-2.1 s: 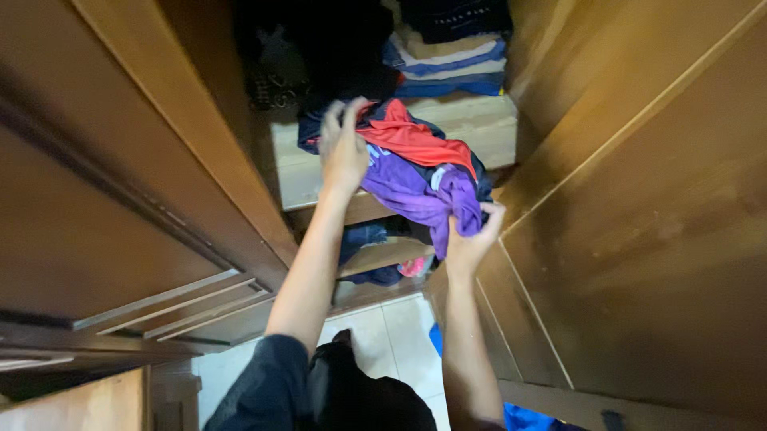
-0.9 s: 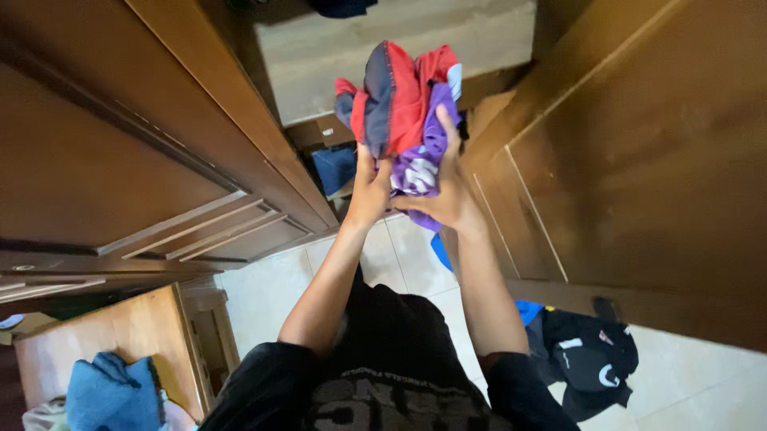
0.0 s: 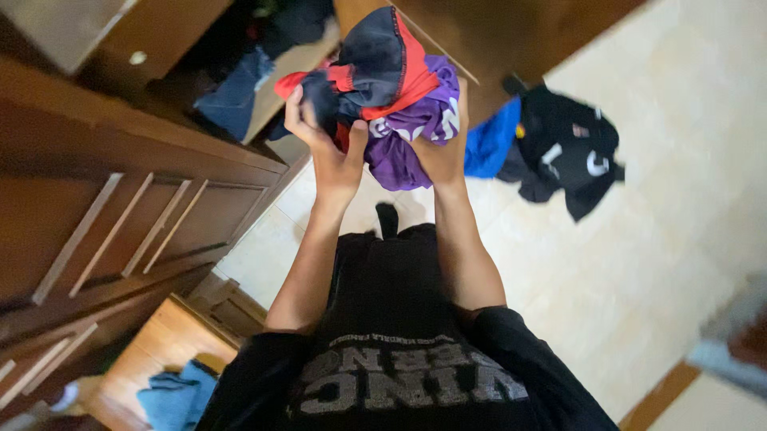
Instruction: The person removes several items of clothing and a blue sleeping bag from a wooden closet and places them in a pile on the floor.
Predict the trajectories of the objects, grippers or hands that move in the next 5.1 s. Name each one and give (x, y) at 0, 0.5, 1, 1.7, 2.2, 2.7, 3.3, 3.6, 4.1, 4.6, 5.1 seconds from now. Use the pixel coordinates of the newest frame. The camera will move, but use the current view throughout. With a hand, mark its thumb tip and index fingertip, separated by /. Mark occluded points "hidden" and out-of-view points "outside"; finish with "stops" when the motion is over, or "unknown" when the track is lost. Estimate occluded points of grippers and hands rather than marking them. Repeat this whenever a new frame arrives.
bundle of red, black and purple clothes: (383, 96) (506, 201) (566, 189) (542, 150) stops
left hand: (360, 123)/(301, 88) (561, 215)/(558, 169) (619, 235)/(639, 195) (522, 192)/(524, 156) (391, 204)/(372, 169) (239, 181)/(226, 139) (89, 15)/outside outside (144, 2)/(98, 3) (151, 72)/(160, 67) (161, 72)/(70, 65)
right hand: (397, 126)/(441, 74) (554, 229)/(601, 204) (627, 222)/(694, 205) (532, 189)/(550, 161) (395, 201)/(393, 172) (283, 151)/(261, 114) outside outside (231, 89)/(217, 84) (192, 44)/outside (164, 35)/outside

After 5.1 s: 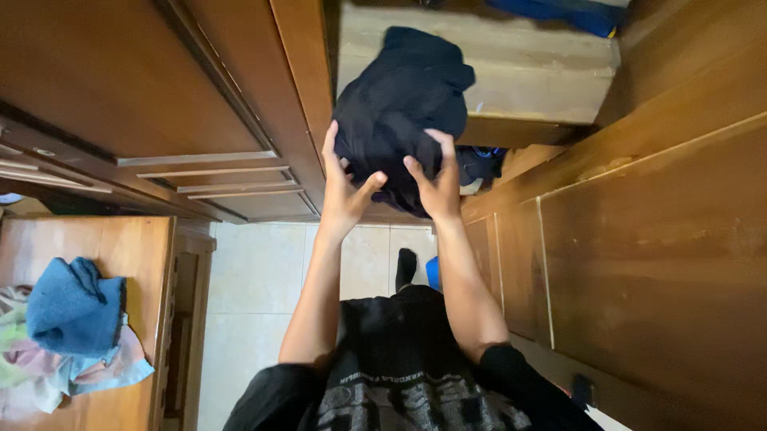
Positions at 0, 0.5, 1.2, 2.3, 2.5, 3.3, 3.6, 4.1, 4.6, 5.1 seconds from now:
black T-shirt with blue graphic: (401, 120) (439, 145) (392, 153) (408, 224) (436, 241) (413, 262) (417, 278) (428, 276) (423, 268) (432, 276)
left hand: (385, 174)/(341, 126) (396, 156)/(382, 151) (344, 147)/(362, 131) (376, 262)/(350, 220) (378, 268)/(371, 250) (426, 271)/(415, 227) (430, 272)/(420, 256) (425, 261)/(425, 260) (434, 271)/(426, 249) (413, 261)/(408, 253)
right hand: (408, 156)/(427, 131) (446, 185)/(463, 166) (408, 219)/(440, 171) (439, 217)/(444, 202) (489, 207)/(495, 200) (462, 256)/(442, 246) (448, 261)/(452, 279) (435, 276)/(450, 287) (454, 264)/(444, 262) (484, 257)/(474, 253)

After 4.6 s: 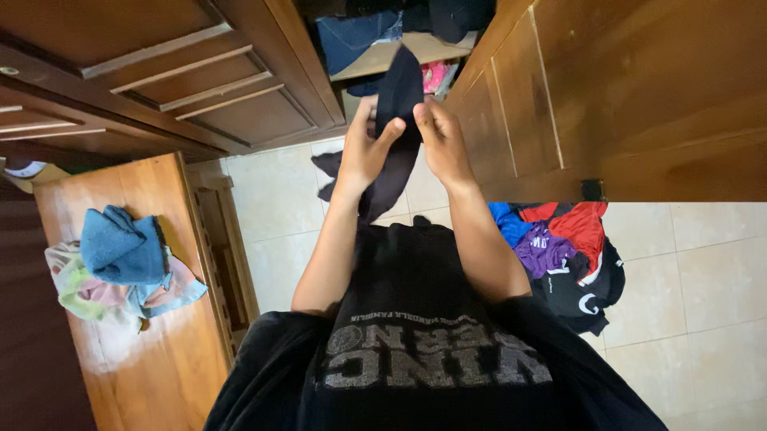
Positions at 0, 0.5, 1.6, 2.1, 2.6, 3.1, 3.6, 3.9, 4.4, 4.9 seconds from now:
black T-shirt with blue graphic: (393, 132) (405, 142) (386, 148) (392, 156) (394, 134) (421, 137) (365, 157) (385, 158) (397, 161) (415, 179)
left hand: (400, 123)/(389, 100) (381, 124)/(373, 114) (366, 150)/(351, 110) (342, 119)/(351, 96) (376, 160)/(356, 95) (376, 132)/(379, 106) (331, 103)/(321, 90) (347, 146)/(333, 148) (387, 169)/(381, 143) (377, 158)/(365, 139)
right hand: (419, 108)/(412, 114) (452, 93)/(443, 94) (425, 91)/(410, 90) (417, 175)/(431, 130) (436, 125)/(427, 109) (457, 111)/(451, 90) (401, 161)/(397, 132) (399, 132)/(401, 116) (433, 131)/(415, 128) (460, 154)/(476, 152)

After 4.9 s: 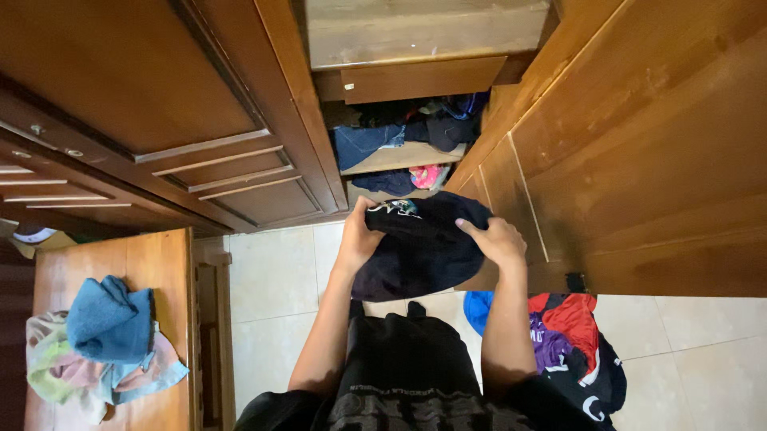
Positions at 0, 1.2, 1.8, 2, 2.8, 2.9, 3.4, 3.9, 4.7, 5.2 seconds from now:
black T-shirt with blue graphic: (419, 245) (407, 198) (459, 193) (445, 192) (366, 195) (372, 202) (424, 205) (431, 191) (373, 241) (388, 239)
left hand: (385, 226)/(375, 210) (301, 162)/(305, 157) (422, 187)/(418, 179) (403, 165)/(418, 173) (328, 145)/(328, 160) (335, 150)/(328, 159) (410, 201)/(402, 185) (390, 163)/(389, 169) (368, 182)/(368, 188) (366, 195)/(358, 190)
right hand: (460, 223)/(474, 222) (505, 152)/(500, 154) (506, 142)/(506, 150) (506, 155)/(515, 138) (405, 182)/(404, 177) (406, 172)/(403, 173) (444, 164)/(432, 165) (477, 169)/(490, 166) (375, 240)/(378, 225) (413, 204)/(425, 213)

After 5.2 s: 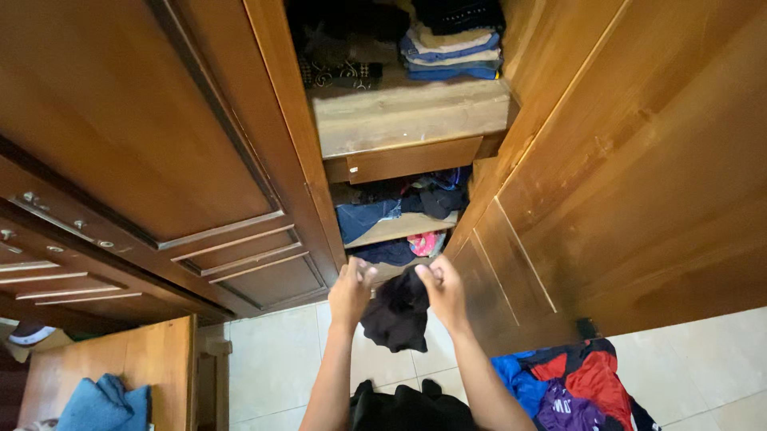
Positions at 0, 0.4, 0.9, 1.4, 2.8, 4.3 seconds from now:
black T-shirt with blue graphic: (398, 309) (422, 307) (407, 286) (401, 249) (379, 235) (453, 266)
left hand: (374, 271)/(366, 268) (415, 295)/(410, 285) (383, 242)/(392, 232) (372, 210)/(354, 210) (394, 224)/(364, 185) (468, 263)/(456, 247)
right hand: (416, 273)/(428, 280) (437, 260)/(437, 268) (438, 259)/(437, 236) (453, 217)/(444, 222) (390, 260)/(389, 235) (477, 224)/(471, 229)

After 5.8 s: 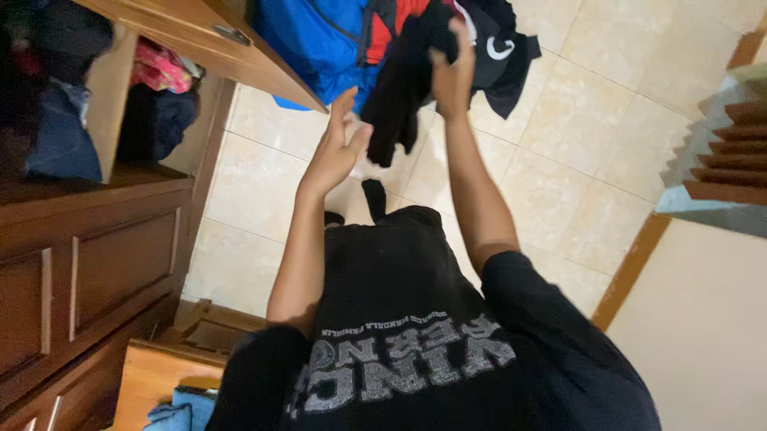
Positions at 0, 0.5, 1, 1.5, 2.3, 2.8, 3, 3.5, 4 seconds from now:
black T-shirt with blue graphic: (405, 84) (442, 103) (442, 103) (442, 103) hidden hidden hidden hidden hidden
left hand: (370, 128)/(354, 89) (358, 136)/(352, 106) (270, 176)/(233, 152) (153, 269)/(108, 259) outside outside outside outside outside
right hand: (434, 50)/(448, 22) (370, 123)/(360, 98) (288, 192)/(262, 165) (189, 270)/(153, 249) outside outside outside outside outside

